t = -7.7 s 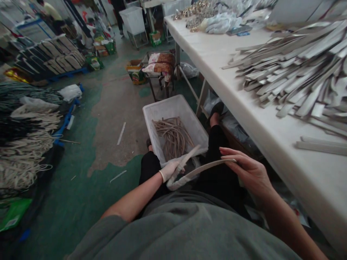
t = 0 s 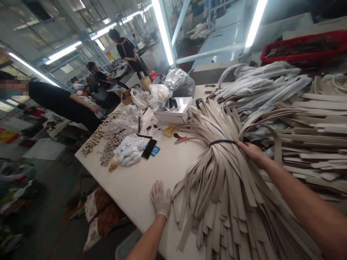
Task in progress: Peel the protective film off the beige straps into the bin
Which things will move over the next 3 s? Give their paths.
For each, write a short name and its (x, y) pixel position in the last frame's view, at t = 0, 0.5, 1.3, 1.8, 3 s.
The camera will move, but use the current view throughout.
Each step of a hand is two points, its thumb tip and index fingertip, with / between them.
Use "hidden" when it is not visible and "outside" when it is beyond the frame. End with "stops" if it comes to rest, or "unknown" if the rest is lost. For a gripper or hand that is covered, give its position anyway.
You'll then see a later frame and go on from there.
left hand: (166, 190)/(161, 182) (167, 191)/(162, 182) (170, 192)/(163, 182) (167, 192)/(163, 182) (156, 139)/(155, 136)
right hand: (238, 141)/(238, 146) (218, 124)/(222, 122) (155, 137)/(157, 134) (184, 143)/(180, 141) (207, 145)/(207, 140)

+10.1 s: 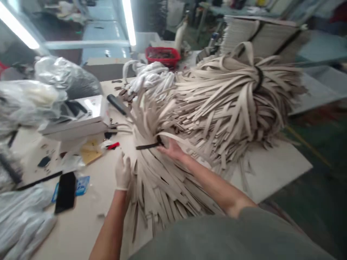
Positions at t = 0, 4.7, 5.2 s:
bundle of beige straps with black tie: (155, 162) (146, 147) (146, 147)
smartphone with white back: (66, 192) (101, 202) (147, 152)
left hand: (131, 157)/(128, 152) (90, 215)/(113, 193) unknown

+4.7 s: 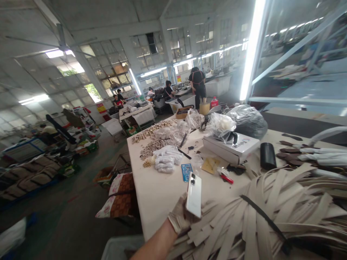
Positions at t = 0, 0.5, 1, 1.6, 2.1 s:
smartphone with white back: (194, 195) (249, 223) outside outside outside

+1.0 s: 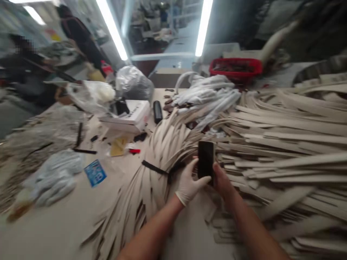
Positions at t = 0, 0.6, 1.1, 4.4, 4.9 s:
smartphone with white back: (205, 162) (205, 170) (204, 173) (131, 154) (131, 154)
left hand: (211, 179)/(202, 162) (191, 163)/(192, 161) (195, 167)/(196, 163) (136, 133)/(135, 128) (177, 121)/(176, 113)
right hand: (218, 162)/(200, 161) (226, 163)/(207, 158) (220, 163)/(202, 160) unknown

